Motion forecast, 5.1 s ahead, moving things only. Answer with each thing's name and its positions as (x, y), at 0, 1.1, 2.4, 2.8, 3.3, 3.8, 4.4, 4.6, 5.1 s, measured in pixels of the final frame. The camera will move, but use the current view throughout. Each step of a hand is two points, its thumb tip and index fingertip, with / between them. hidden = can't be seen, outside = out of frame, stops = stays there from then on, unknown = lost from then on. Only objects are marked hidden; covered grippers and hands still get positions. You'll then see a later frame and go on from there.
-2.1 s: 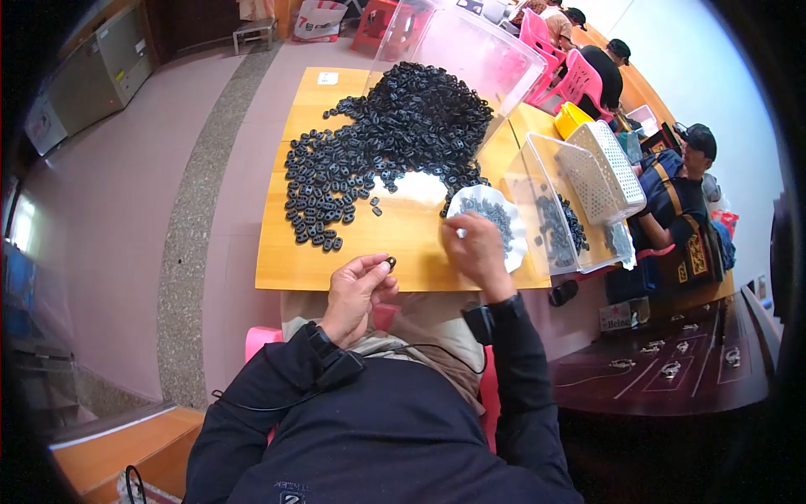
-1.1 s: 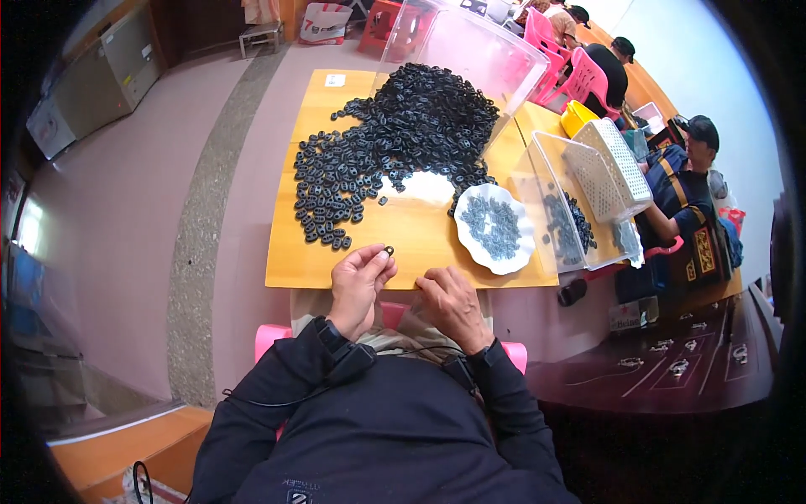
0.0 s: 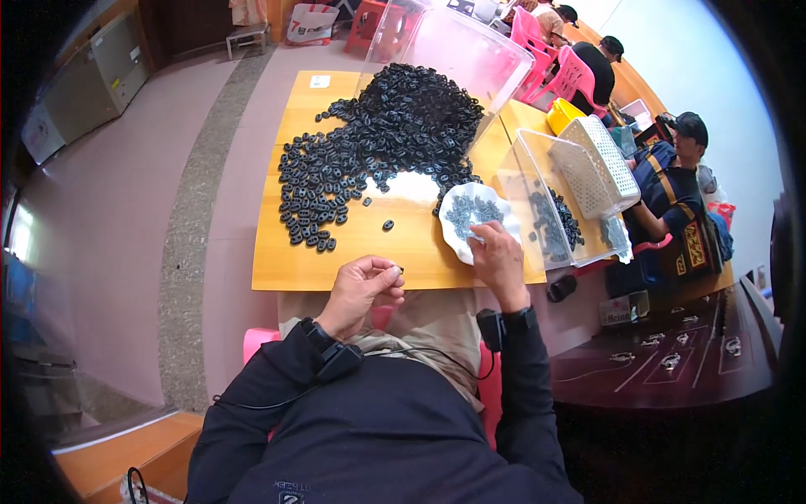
right hand: (470, 242)/(470, 232) (478, 230)/(480, 223) (409, 277)/(409, 269) stops

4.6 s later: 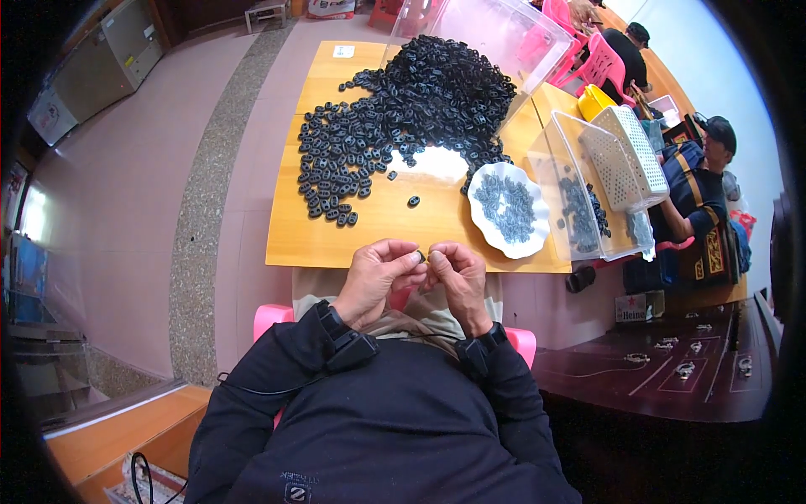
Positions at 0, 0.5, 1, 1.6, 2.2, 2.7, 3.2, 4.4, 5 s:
tiny metal spring: hidden (427, 255) (428, 256) (428, 257) (427, 258) (428, 257) hidden (429, 256) (416, 243)
right hand: (435, 253)/(431, 252) (434, 253)/(430, 253) (434, 252)/(431, 251) (435, 255)/(429, 255) (434, 256)/(430, 255) (435, 256)/(430, 253) (432, 257)/(427, 258) (438, 257)/(430, 256) (433, 218)/(435, 211)

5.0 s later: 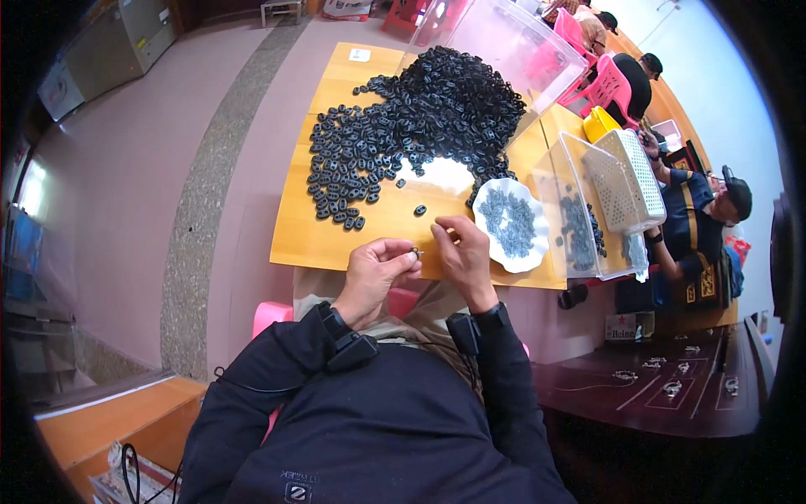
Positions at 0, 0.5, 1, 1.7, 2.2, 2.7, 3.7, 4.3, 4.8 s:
black oval cord lock housing: (419, 210) (424, 218) (423, 247) (423, 249) (424, 252) (426, 253) (423, 254) (424, 256) (426, 264)
left hand: (412, 255)/(414, 249) (404, 248)/(405, 240) (402, 247)/(404, 239) (403, 251)/(403, 244) (403, 251)/(404, 244) (406, 255)/(409, 249) (410, 257)/(411, 252) (411, 257)/(413, 255) (415, 266)/(417, 266)
right hand: (438, 228)/(441, 222) (425, 223)/(430, 214) (428, 250)/(425, 236) (422, 261)/(419, 241) (423, 265)/(419, 245) (426, 266)/(421, 245) (423, 268)/(417, 245) (424, 270)/(418, 248) (426, 281)/(419, 256)

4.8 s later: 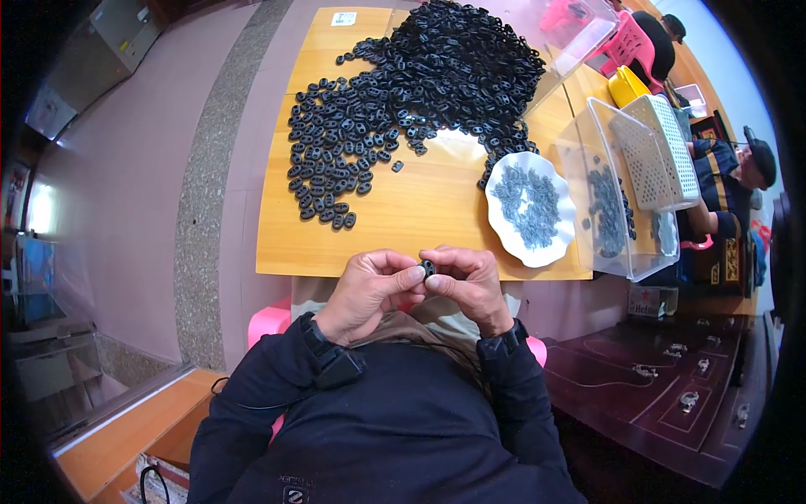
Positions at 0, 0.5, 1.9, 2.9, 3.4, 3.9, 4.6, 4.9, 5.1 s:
left hand: (415, 269)/(418, 268) (412, 261)/(419, 263) (406, 250)/(412, 245) (409, 251)/(415, 253) (413, 257)/(418, 259) stops
right hand: (429, 285)/(420, 256) (432, 272)/(425, 247) (409, 181)/(417, 175) (517, 222)/(521, 211) (526, 219)/(528, 221) (522, 218)/(524, 215) (532, 214)/(533, 210) stops

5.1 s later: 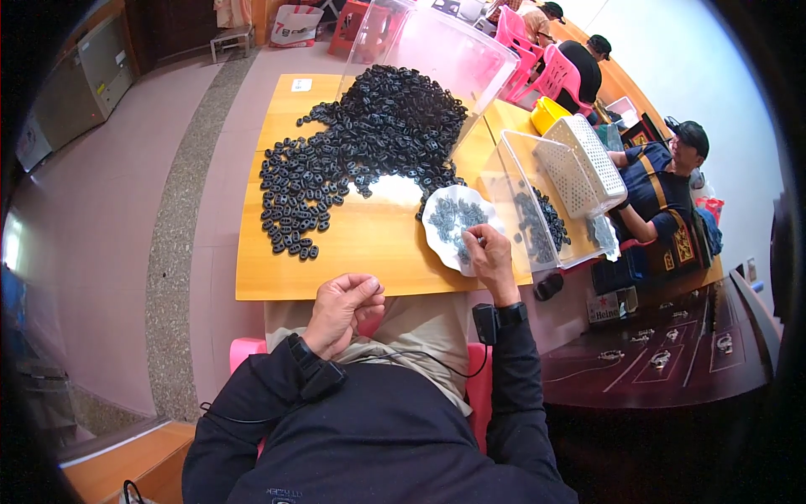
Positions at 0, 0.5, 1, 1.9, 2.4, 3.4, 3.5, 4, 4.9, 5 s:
left hand: (370, 281)/(375, 282) (370, 281)/(371, 278) (381, 286)/(386, 293) (387, 288)/(394, 295) (388, 288)/(393, 297) stops
right hand: (468, 234)/(469, 233) (471, 232)/(470, 233) (443, 254)/(441, 258) (401, 288)/(403, 288) (482, 236)/(483, 229) (398, 293)/(398, 296) (399, 295)/(399, 297) stops

